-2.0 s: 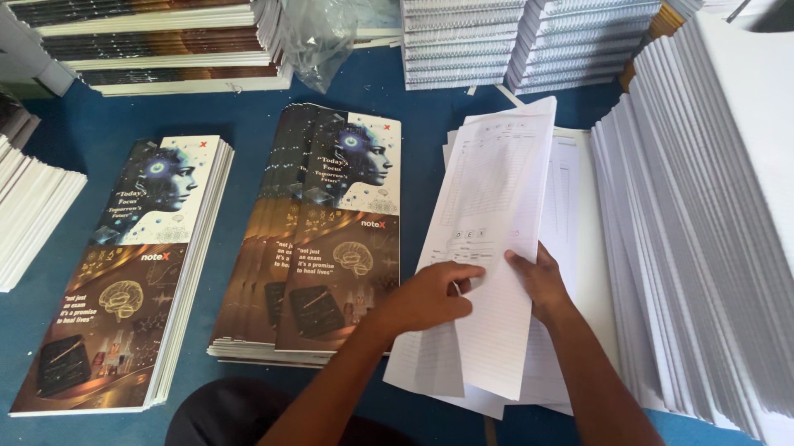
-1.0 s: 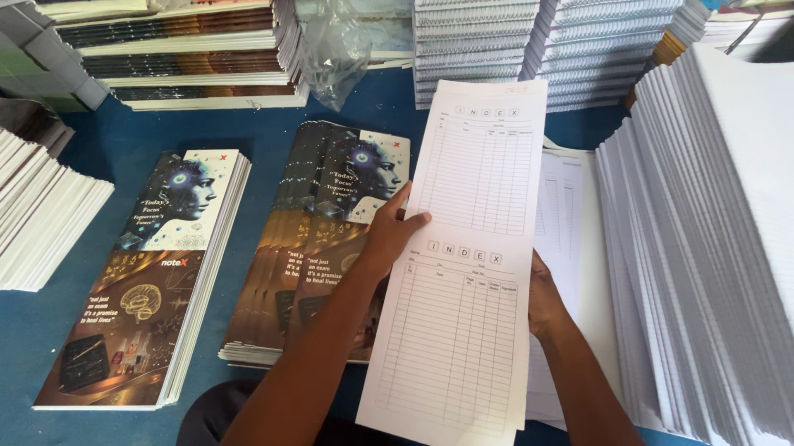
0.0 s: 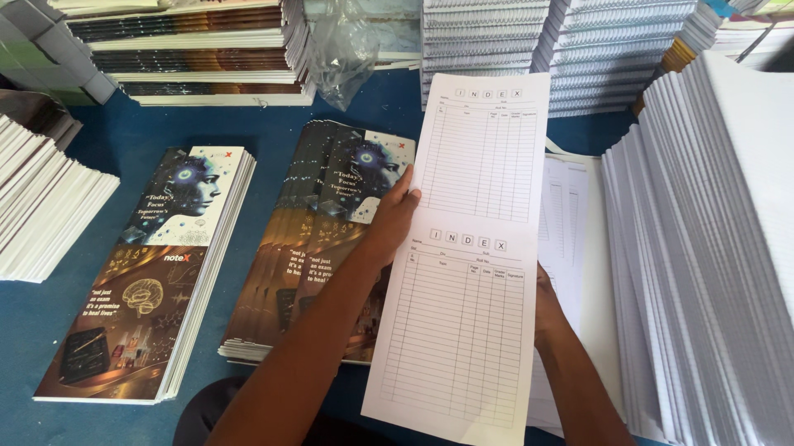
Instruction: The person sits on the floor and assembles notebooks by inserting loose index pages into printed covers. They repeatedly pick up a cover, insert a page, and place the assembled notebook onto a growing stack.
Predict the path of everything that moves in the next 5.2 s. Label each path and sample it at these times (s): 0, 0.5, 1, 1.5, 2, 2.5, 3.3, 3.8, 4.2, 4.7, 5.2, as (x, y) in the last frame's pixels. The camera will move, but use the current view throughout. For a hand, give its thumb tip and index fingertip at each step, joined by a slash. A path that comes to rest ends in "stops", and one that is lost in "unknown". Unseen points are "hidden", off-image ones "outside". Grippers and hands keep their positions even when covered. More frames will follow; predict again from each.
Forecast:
white index sheet with ruled pages inside: (468, 248) (468, 245) (468, 245) (466, 247) (462, 247) (466, 255) (484, 257) (501, 291) stops
left hand: (419, 192)/(411, 168) (420, 190)/(412, 166) (420, 191)/(413, 166) (422, 190)/(432, 190) (430, 197)/(433, 197) (434, 197)/(440, 195) (454, 208)/(455, 206) (443, 268)/(435, 258) (392, 360)/(397, 305) (386, 355)/(391, 338) (386, 314)/(384, 308)
right hand: (501, 263)/(495, 253) (504, 260)/(492, 254) (502, 264)/(495, 256) (500, 267)/(495, 261) (488, 266)/(480, 262) (542, 248)/(507, 248) (513, 260)/(527, 241) (525, 285)/(537, 279) (526, 289)/(538, 284) (532, 290)/(539, 284) (534, 292)/(542, 285)

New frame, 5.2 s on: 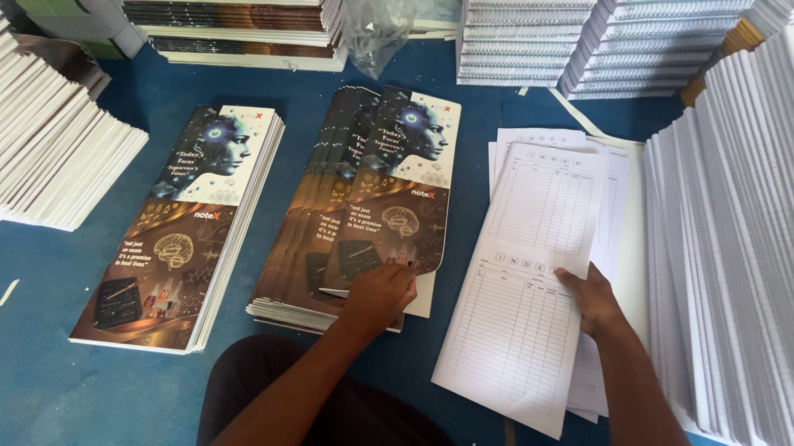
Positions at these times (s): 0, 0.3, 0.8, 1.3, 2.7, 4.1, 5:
white index sheet with ruled pages inside: (525, 273) (523, 272) (522, 268) (523, 237) (511, 228) hidden hidden
printed noteX notebook cover: (397, 195) (399, 193) (402, 193) (418, 191) (440, 196) (480, 224) (483, 223)
left hand: (413, 281)/(411, 275) (417, 285)/(409, 282) (418, 276)/(430, 254) (441, 299)/(450, 270) (464, 303)/(479, 274) (427, 184)/(427, 156) (431, 182)/(431, 156)
right hand: (559, 270)/(566, 265) (554, 272)/(564, 267) (551, 267)/(563, 259) (545, 235)/(555, 215) (506, 223)/(509, 212) (529, 245)/(530, 221) (528, 242)/(527, 232)

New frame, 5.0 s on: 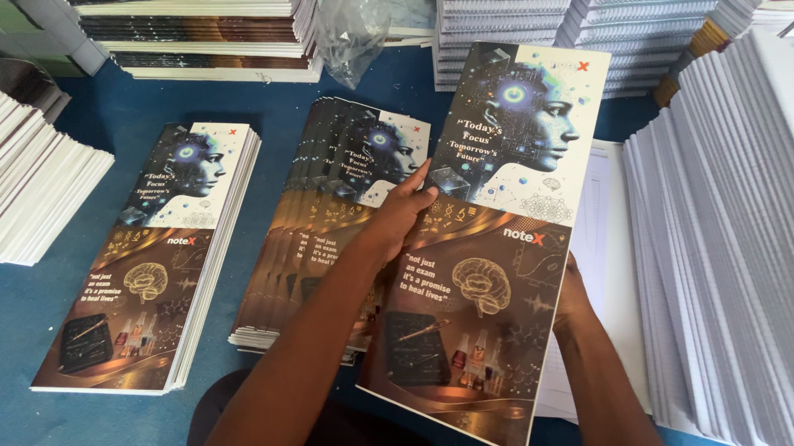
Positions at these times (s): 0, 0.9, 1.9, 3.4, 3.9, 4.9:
printed noteX notebook cover: (489, 230) (497, 234) (507, 252) (488, 236) (377, 180) (187, 232)
left hand: (434, 190)/(431, 162) (453, 189)/(454, 164) (470, 217)/(467, 206) (429, 269)/(425, 231) (301, 229)/(302, 186) (107, 290)/(107, 253)
right hand: (531, 247)/(529, 236) (529, 250)/(521, 243) (546, 266)/(552, 253) (529, 262)/(532, 246) (412, 205)/(415, 182) (226, 252)/(222, 229)

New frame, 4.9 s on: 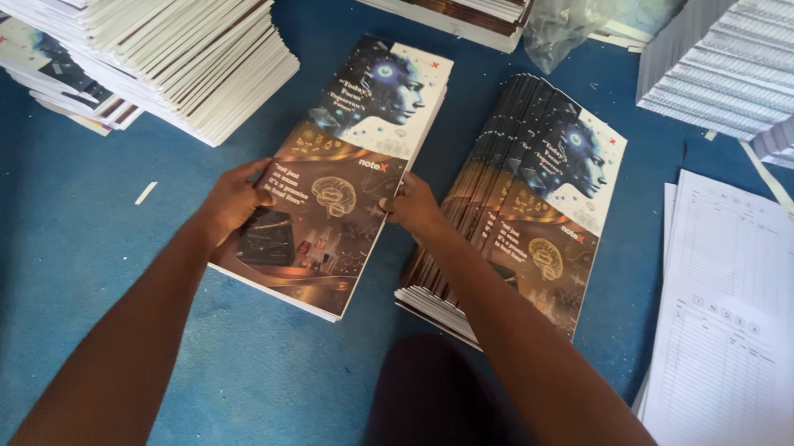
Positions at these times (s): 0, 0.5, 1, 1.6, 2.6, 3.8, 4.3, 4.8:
printed noteX notebook cover: (347, 167) (345, 172) (345, 172) (347, 176) (365, 161) stops
folded white index sheet: (729, 316) (729, 316) (729, 316) (729, 316) (729, 316) (729, 316) (739, 326) (701, 304)
left hand: (275, 201)/(279, 163) (279, 205)/(281, 171) (277, 205)/(275, 167) (292, 207)/(290, 170) (650, 333)/(654, 307) (623, 407)/(659, 395) (655, 372)/(655, 349) (647, 330)/(628, 322)
right hand: (382, 202)/(382, 176) (381, 206)/(384, 188) (376, 209)/(391, 184) (426, 185)/(435, 154) (726, 408)/(755, 378) (694, 432)/outside (696, 403)/(718, 378) (665, 407)/(677, 366)

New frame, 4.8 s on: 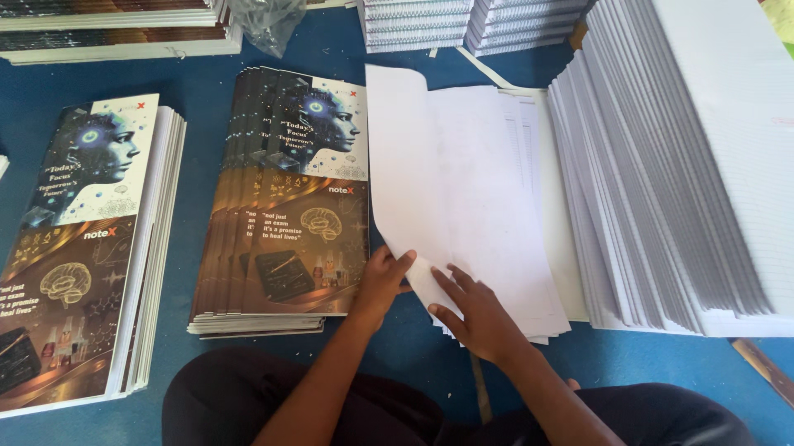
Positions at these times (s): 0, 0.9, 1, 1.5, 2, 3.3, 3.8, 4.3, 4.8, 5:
folded white index sheet: (447, 208) (435, 203) stops
folded bundle of white ruled pages: (759, 149) (759, 149) (759, 149) (759, 149) (759, 149) (759, 149) (759, 149) (759, 149) (772, 150) (775, 148)
left hand: (409, 253)/(408, 251) (356, 256)/(340, 229) (354, 259)/(337, 233) (349, 255)/(327, 240) (355, 247)/(354, 248) (421, 276)/(421, 256) (544, 281)/(540, 255) (576, 287)/(570, 264) (609, 325)/(601, 307) (599, 303)/(590, 289)
right hand: (432, 308)/(436, 269) (463, 300)/(475, 269) (462, 300)/(476, 269) (462, 298)/(477, 269) (483, 276)/(494, 248) (708, 215)/(724, 186) (708, 213)/(722, 189) (706, 216)/(720, 196) (707, 216)/(719, 197) (708, 218)/(724, 201)

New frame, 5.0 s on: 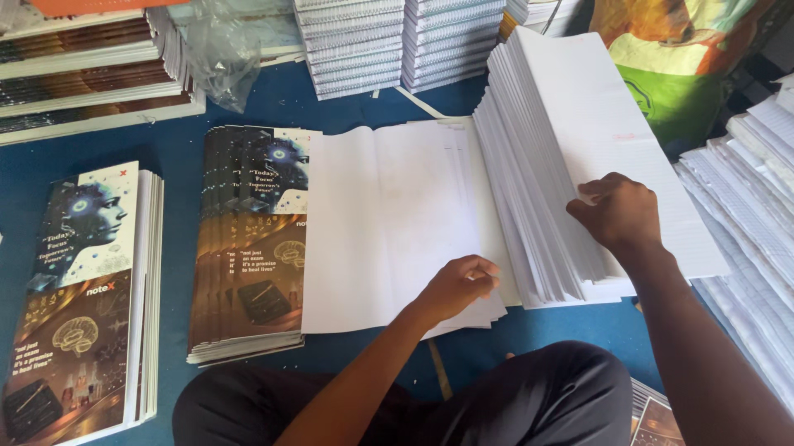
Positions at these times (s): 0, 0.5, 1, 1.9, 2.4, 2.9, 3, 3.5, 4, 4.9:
folded white index sheet: (385, 223) (385, 223) (385, 223) (385, 223) (379, 226) (368, 231) (367, 231) (365, 229) (423, 238) (417, 237)
folded bundle of white ruled pages: (610, 149) (606, 157) (588, 165) (553, 167) (465, 194) (450, 224) (448, 224) (435, 225) (437, 239) hidden
left hand: (497, 283)/(497, 274) (579, 250)/(567, 242) (546, 235)/(548, 230) (488, 245)/(486, 238) (338, 269)/(307, 260) (316, 295)/(291, 273) (312, 289)/(288, 263) (349, 275)/(349, 249) (412, 305)/(425, 279) (372, 205)/(364, 187)
right hand: (572, 207)/(583, 192) (567, 184)/(576, 178) (602, 184)/(646, 190) (573, 174)/(575, 156) (480, 220)/(485, 200) (466, 247)/(473, 233) (464, 246)/(471, 231) (450, 243)/(456, 231) (448, 252)/(448, 238) (444, 237)/(440, 226)

